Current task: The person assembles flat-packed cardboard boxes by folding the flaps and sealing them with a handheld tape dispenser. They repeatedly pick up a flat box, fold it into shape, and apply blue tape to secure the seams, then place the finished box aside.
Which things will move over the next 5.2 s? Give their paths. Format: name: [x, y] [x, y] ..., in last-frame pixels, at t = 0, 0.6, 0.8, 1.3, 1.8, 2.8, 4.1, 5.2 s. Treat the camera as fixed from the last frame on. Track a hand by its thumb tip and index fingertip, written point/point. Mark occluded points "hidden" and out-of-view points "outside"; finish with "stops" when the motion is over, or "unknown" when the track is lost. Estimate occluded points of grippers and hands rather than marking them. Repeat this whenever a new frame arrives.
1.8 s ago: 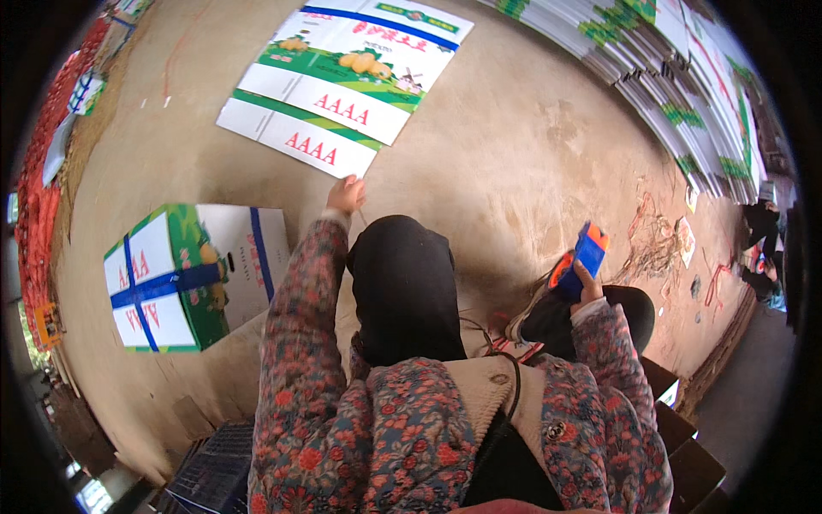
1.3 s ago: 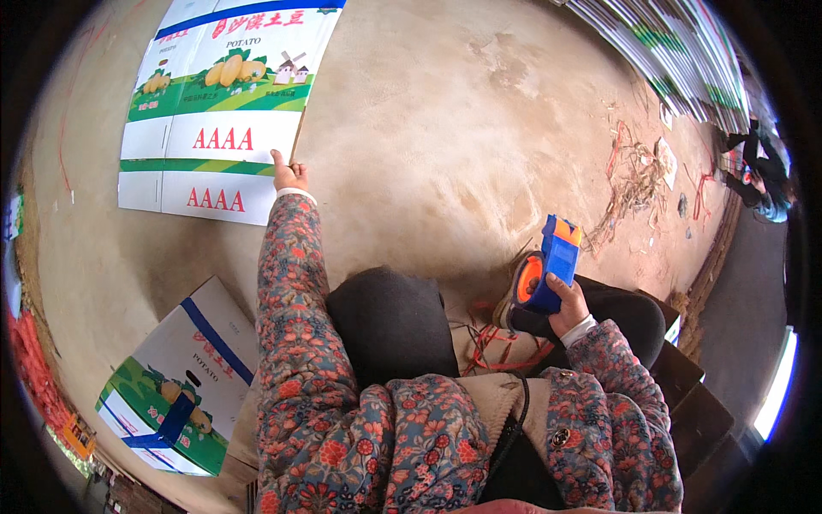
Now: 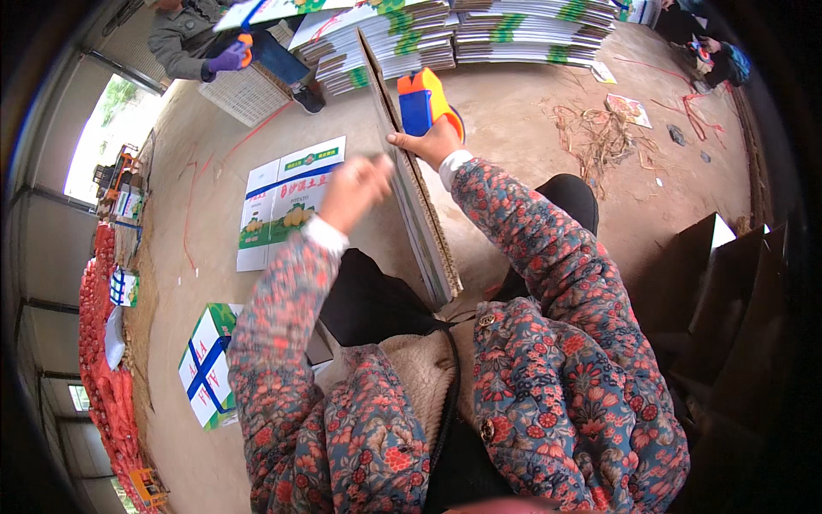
blue and orange tape dispenser: [424, 105] [477, 83] [533, 35] [552, 51] [550, 61] [500, 63] [442, 104] [518, 135]
white and green potato box: [408, 180] [429, 180] [428, 162] [454, 167] [459, 153] [422, 172] [423, 202] [441, 210]
left hand: [387, 164]/[379, 183] [360, 117]/[347, 125] [321, 244]/[326, 220] [381, 264]/[357, 198] [446, 180]/[429, 166] [377, 65]/[358, 56] [425, 151]/[401, 132] [355, 130]/[351, 136]
right hand: [395, 134]/[419, 130] [465, 115]/[474, 114] [504, 62]/[524, 69] [524, 77]/[542, 87] [513, 78]/[529, 88] [469, 90]/[484, 87] [421, 131]/[428, 121] [515, 158]/[510, 151]

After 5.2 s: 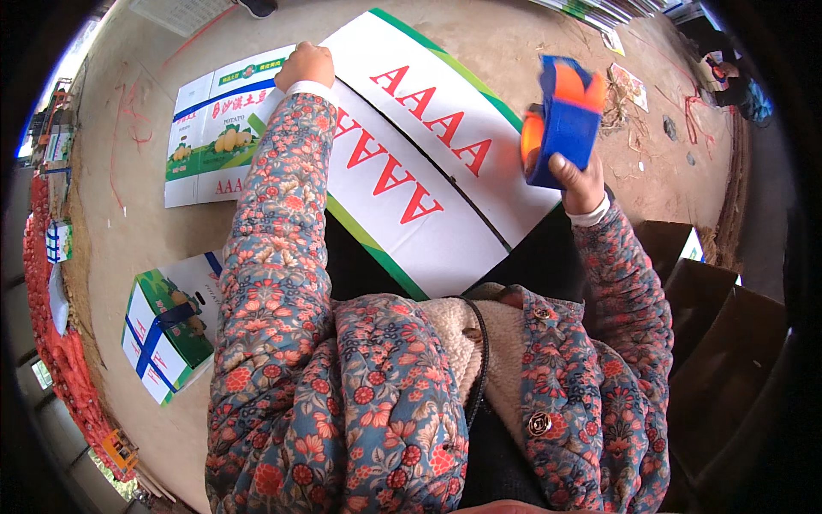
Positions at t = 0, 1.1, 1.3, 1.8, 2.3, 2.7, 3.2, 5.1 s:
blue and orange tape dispenser: [563, 125] [444, 153] [431, 150] [399, 108] [376, 92] [374, 90] [413, 123] [511, 283]
left hand: [316, 47]/[308, 53] [393, 105]/[388, 112] [375, 81]/[401, 89] [309, 29]/[302, 36] [327, 58]/[321, 62] [332, 43]/[333, 54] [310, 38]/[299, 53] [492, 255]/[492, 240]
right hand: [556, 158]/[539, 133] [452, 174]/[439, 154] [437, 170]/[435, 156] [393, 120]/[404, 124] [360, 89]/[381, 107] [357, 86]/[378, 105] [401, 140]/[423, 148] [477, 253]/[484, 257]

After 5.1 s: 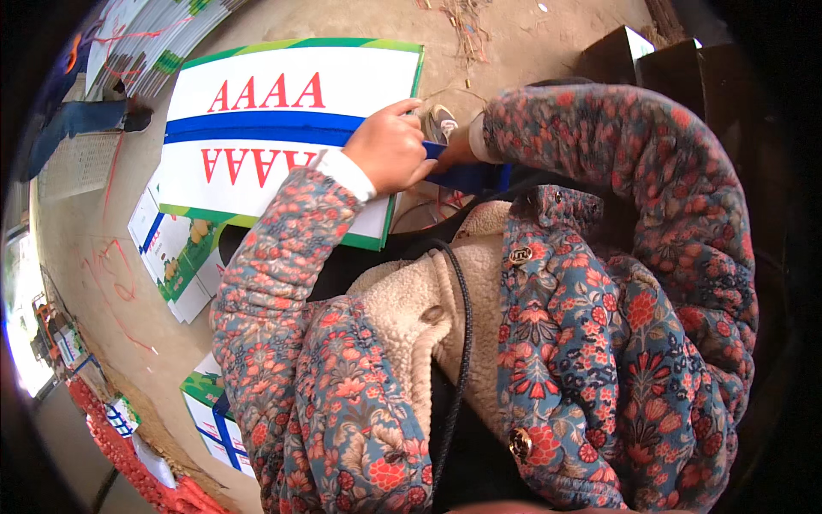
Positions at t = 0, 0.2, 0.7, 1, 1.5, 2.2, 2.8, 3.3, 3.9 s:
blue and orange tape dispenser: [473, 176] [469, 109] [357, 10] [394, 163] [374, 130] [338, 151] [371, 99] [483, 117] [418, 145]
white and green potato box: [293, 135] [285, 131] [279, 129] [266, 118] [257, 131] [257, 131] [295, 118] [291, 128] [269, 118]
left hand: [424, 161]/[416, 148] [435, 221]/[417, 217] [317, 212]/[287, 203] [207, 148]/[194, 140] [282, 130]/[299, 119] [271, 136]/[281, 134] [190, 114]/[189, 126] [194, 113]/[196, 127] [191, 157]/[185, 148]
right hand: [417, 170]/[433, 170] [466, 120]/[483, 115] [357, 36]/[370, 36] [388, 176]/[384, 173] [402, 162]/[382, 142] [359, 167]/[357, 166] [387, 110]/[387, 115] [496, 128]/[498, 135] [386, 125]/[391, 134]

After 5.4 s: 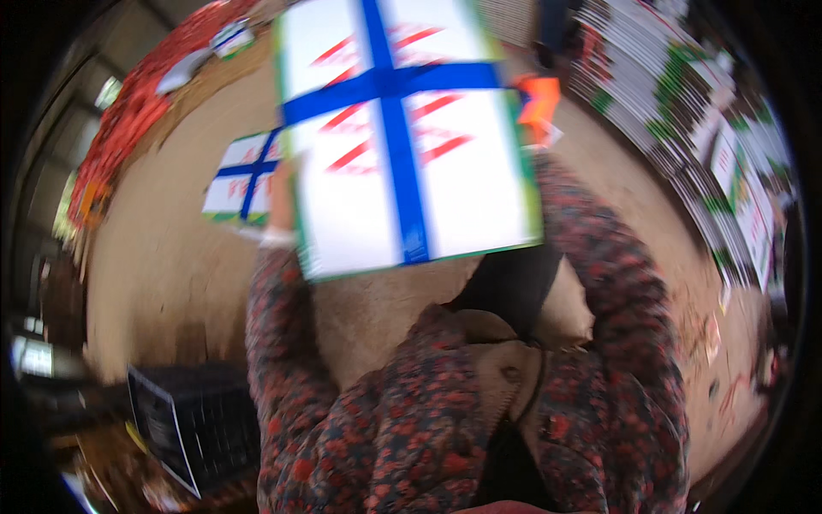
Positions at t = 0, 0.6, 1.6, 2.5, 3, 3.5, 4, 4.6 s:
blue and orange tape dispenser: [537, 109] [452, 199] [621, 318] [683, 247] [666, 260] [710, 263] [746, 289] [729, 264]
white and green potato box: [396, 122] [347, 205] stops
white and green potato box: [478, 124] [478, 124] [472, 120] [653, 258] [635, 241] [651, 259] [656, 251] [650, 253]
left hand: [293, 165]/[307, 154] [420, 232]/[424, 211] [460, 162]/[460, 165] [632, 318]/[615, 305] [695, 195]/[681, 167] [692, 202]/[688, 198] [590, 196]/[605, 187] [574, 299]/[552, 273]
right hand: [499, 137]/[499, 142] [449, 201]/[440, 206] [614, 322]/[612, 321] [662, 240]/[664, 239] [661, 248]/[657, 249] [688, 251]/[693, 253] [723, 280]/[725, 293] [702, 256]/[705, 264]

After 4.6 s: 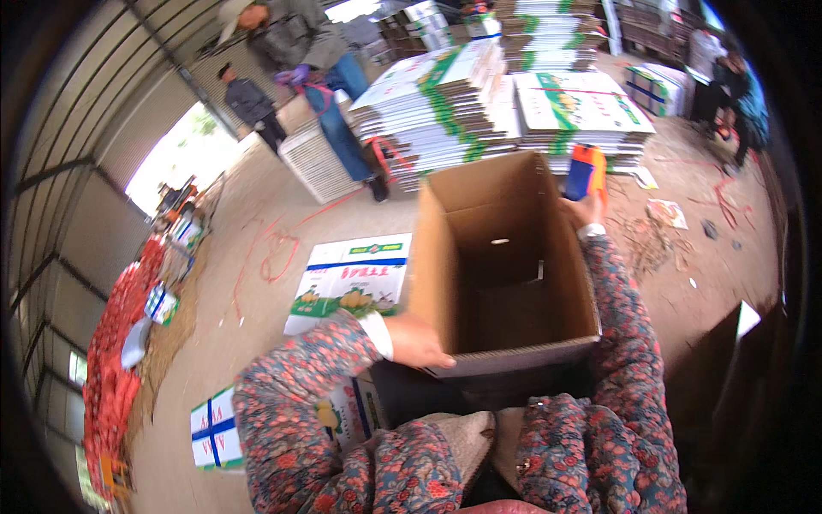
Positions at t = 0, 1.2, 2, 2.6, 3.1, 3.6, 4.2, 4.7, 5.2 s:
blue and orange tape dispenser: [584, 173] [574, 183] [529, 212] [546, 335] [563, 287] [500, 292] [495, 294] [488, 279] [475, 256]
white and green potato box: [501, 263] [492, 289] [489, 299] [495, 291] [489, 312] [504, 321] [500, 311] stops
left hand: [447, 364]/[423, 360] [495, 240]/[489, 244] [463, 230]/[444, 213] [493, 207]/[487, 196] [460, 225]/[453, 219] [461, 221]/[454, 211] [466, 247]/[480, 265] [464, 225]/[465, 232] [453, 210]/[446, 216]
right hand: [559, 202]/[569, 203] [548, 208]/[567, 206] [508, 233]/[519, 222] [514, 357]/[519, 334] [551, 309]/[549, 302] [502, 300]/[500, 299] [498, 309]/[496, 311] [485, 289]/[487, 293] [465, 251]/[476, 266]

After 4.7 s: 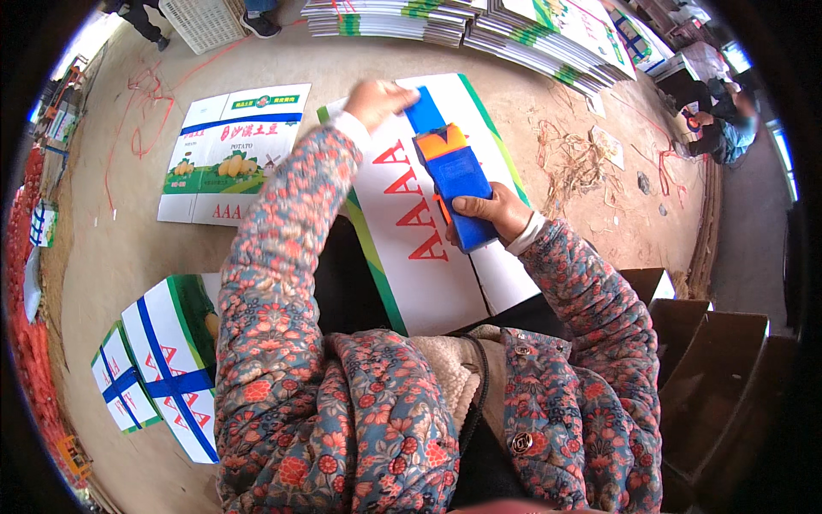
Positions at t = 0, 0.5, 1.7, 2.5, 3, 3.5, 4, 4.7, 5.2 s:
blue and orange tape dispenser: [456, 184] [434, 143] [442, 168] [497, 327] [523, 264] [533, 323] [471, 290] [532, 139] [493, 275]
white and green potato box: [430, 206] [430, 206] [421, 206] [427, 209] [434, 173] [431, 168] [430, 154] [418, 154] [425, 178]
left hand: [417, 94]/[411, 101] [385, 66]/[371, 71] [366, 71]/[373, 76] [379, 88]/[353, 79] [471, 160]/[474, 113] [456, 137]/[456, 96] [501, 245]/[531, 217] [399, 229]/[379, 203] [389, 108]/[385, 85]
right hand: [456, 203]/[445, 199] [425, 134]/[428, 154] [435, 170]/[440, 182] [501, 350]/[493, 344] [527, 281]/[520, 276] [539, 340]/[528, 341] [457, 247]/[460, 260] [518, 152]/[527, 161] [488, 303]/[482, 291]

